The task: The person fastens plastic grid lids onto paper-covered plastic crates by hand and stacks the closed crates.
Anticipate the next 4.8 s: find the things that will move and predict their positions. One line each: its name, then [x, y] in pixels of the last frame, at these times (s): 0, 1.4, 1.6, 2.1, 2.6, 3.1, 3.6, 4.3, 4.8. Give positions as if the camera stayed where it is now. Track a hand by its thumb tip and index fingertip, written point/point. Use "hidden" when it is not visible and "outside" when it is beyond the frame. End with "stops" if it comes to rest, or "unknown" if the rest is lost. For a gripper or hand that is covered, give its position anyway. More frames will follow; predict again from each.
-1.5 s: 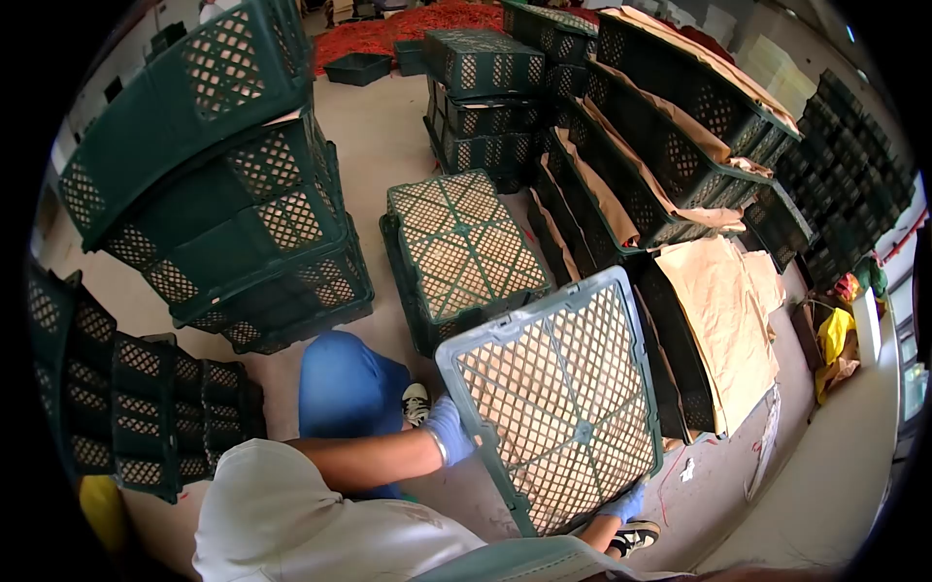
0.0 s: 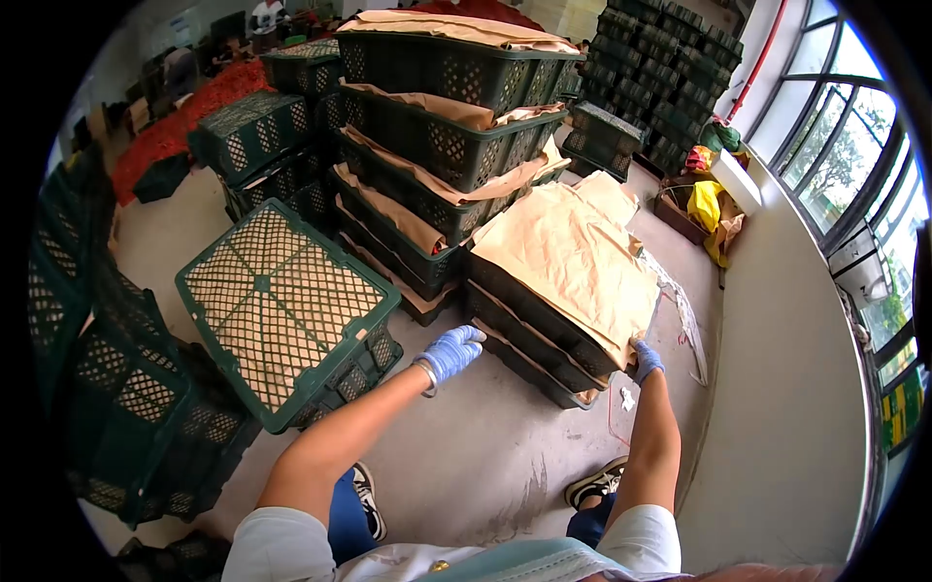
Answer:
green crate covered with brown paper: [565, 276] [518, 455] [492, 481] [487, 489] stops
left hand: [478, 348]/[482, 338] [396, 437]/[405, 444] [386, 457]/[390, 467] [390, 462]/[374, 462] [429, 491]/[408, 462] [406, 476]/[390, 457] [398, 476]/[395, 467] [454, 554]/[470, 532] [453, 554]/[468, 536]
right hand: [631, 338]/[629, 345] [631, 444]/[625, 443] [592, 477]/[590, 477] [526, 487]/[549, 468] [552, 505]/[559, 500] [578, 458]/[577, 454] [620, 478]/[619, 478] outside outside

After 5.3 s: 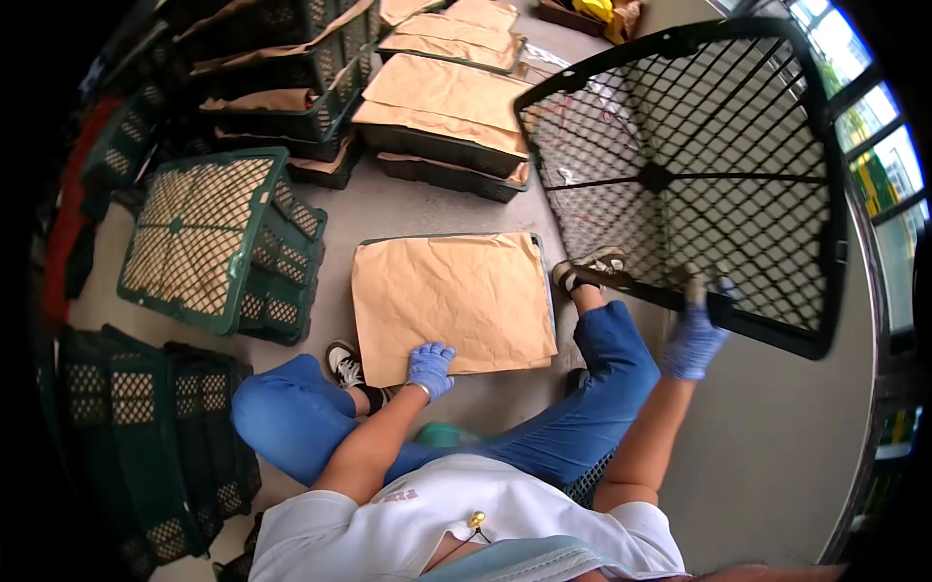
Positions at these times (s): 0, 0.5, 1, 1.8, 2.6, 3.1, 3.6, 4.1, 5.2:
green plastic grid lid: [670, 178] [451, 286] [456, 280] [448, 279] [446, 278] [448, 279] [447, 285] [446, 284] [451, 294]
left hand: [453, 379]/[452, 352] [462, 356]/[457, 356] [434, 228]/[427, 227] [421, 226]/[425, 225] [427, 223]/[424, 233] [432, 218]/[426, 224] [433, 227]/[426, 238] [438, 238]/[429, 226] [449, 355]/[457, 336]
right hand: [691, 289]/[700, 285] [480, 340]/[474, 341] [480, 347]/[475, 355] [482, 227]/[478, 228] [476, 224]/[479, 226] [466, 225]/[478, 233] [470, 230]/[477, 233] [473, 224]/[480, 225] [484, 357]/[481, 353]

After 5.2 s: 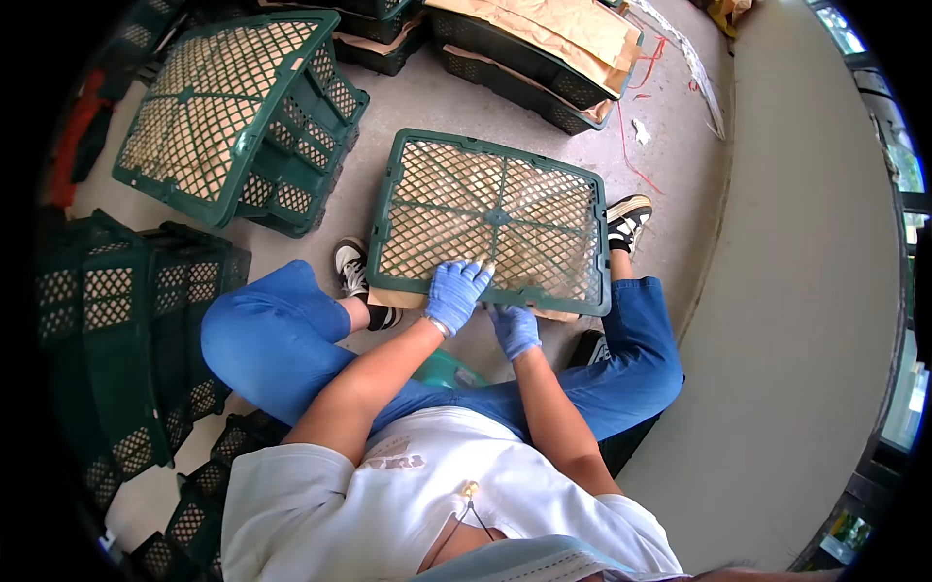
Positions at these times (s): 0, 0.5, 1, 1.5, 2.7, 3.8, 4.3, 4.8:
left hand: [476, 286]/[490, 267] [479, 284]/[495, 268] [415, 289]/[399, 283] [392, 265]/[397, 259] [393, 264]/[396, 265] [440, 296]/[436, 298] [445, 289]/[442, 285] [429, 286]/[425, 282]
right hand: [510, 295]/[507, 289] [515, 303]/[503, 300] [510, 289]/[505, 289] [515, 288]/[508, 287] [567, 300]/[564, 291] [525, 304]/[527, 300] [521, 301]/[530, 293] [522, 302]/[517, 301]

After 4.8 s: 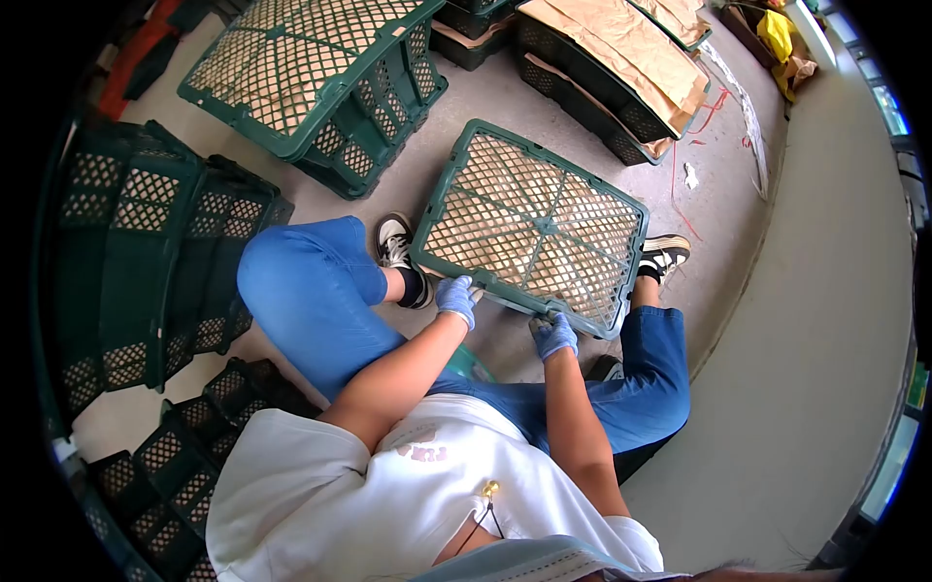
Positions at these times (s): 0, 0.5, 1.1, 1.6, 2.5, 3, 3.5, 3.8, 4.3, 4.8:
left hand: [467, 276]/[464, 271] [471, 288]/[473, 289] [486, 287]/[475, 280] [482, 293]/[484, 285] [498, 260]/[489, 267] [526, 143]/[521, 131] [524, 144]/[518, 135] [523, 144]/[517, 134] [536, 153]/[515, 145] [546, 153]/[526, 140]
right hand: [552, 312]/[547, 310] [555, 312]/[552, 311] [551, 314]/[554, 306] [554, 314]/[553, 310] [539, 293]/[537, 298] [541, 143]/[535, 142] [536, 148]/[535, 146] [535, 144]/[535, 145] [535, 149]/[532, 151] [588, 168]/[594, 157]

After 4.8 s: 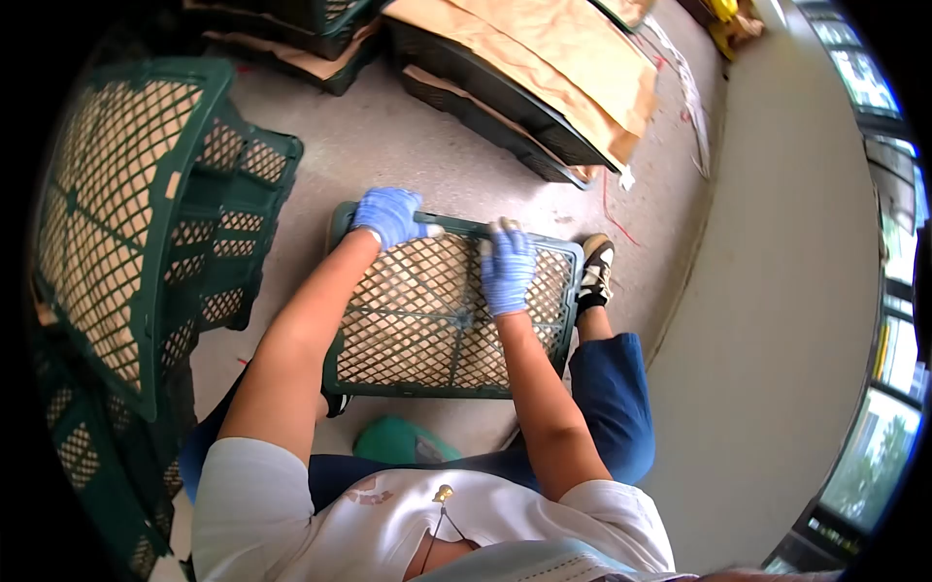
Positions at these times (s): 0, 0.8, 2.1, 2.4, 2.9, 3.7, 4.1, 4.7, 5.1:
green crate covered with brown paper: [454, 316] [454, 316] [454, 316] [454, 316] [460, 318] [491, 306] [504, 309] [503, 321] [503, 321]
green plastic grid lid: [460, 317] [461, 316] [462, 319] [465, 320] [460, 316] [498, 293] [507, 290] [512, 301] [510, 300]
left hand: [441, 232]/[414, 208] [336, 294]/[325, 305] [339, 300]/[328, 310] [342, 305]/[333, 310] [335, 298]/[328, 302] [402, 368]/[430, 365] [407, 384]/[397, 378] [414, 377]/[408, 370] [410, 372]/[413, 360]
right hand: [498, 244]/[505, 226] [574, 295]/[572, 290] [559, 351]/[557, 346] [560, 348]/[557, 346] [564, 343]/[557, 343] [498, 377]/[498, 376] [500, 402]/[494, 402] [476, 412]/[469, 405] [474, 407]/[466, 399]

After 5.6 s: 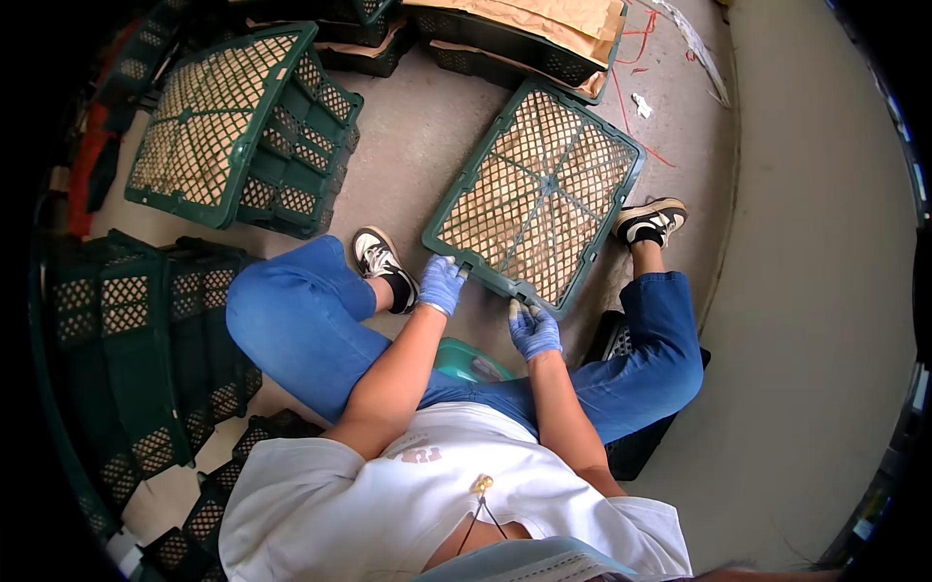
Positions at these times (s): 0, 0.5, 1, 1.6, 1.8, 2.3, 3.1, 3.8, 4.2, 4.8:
green crate covered with brown paper: [542, 192] [542, 192] [542, 192] [542, 192] [542, 192] [542, 192] [539, 189] [536, 189] [538, 188] [521, 188]
green plastic grid lid: [548, 183] [548, 184] [545, 184] [542, 187] [541, 188] [540, 186] [538, 189] [539, 193] [539, 192] [522, 186]
left hand: [447, 258]/[449, 246] [471, 265]/[465, 265] [465, 259]/[465, 262] [461, 259]/[460, 260] [461, 261]/[459, 261] [476, 281]/[471, 281] [454, 282]/[443, 281] [463, 269]/[440, 265] [429, 263]/[438, 261] [432, 258]/[445, 250]
right hand: [532, 307]/[527, 298] [521, 296]/[510, 296] [513, 289]/[509, 285] [513, 292]/[514, 289] [513, 293]/[511, 290] [512, 294]/[508, 289] [555, 314]/[548, 303] [573, 305]/[559, 303] [567, 308]/[557, 305] [507, 301]/[498, 297]

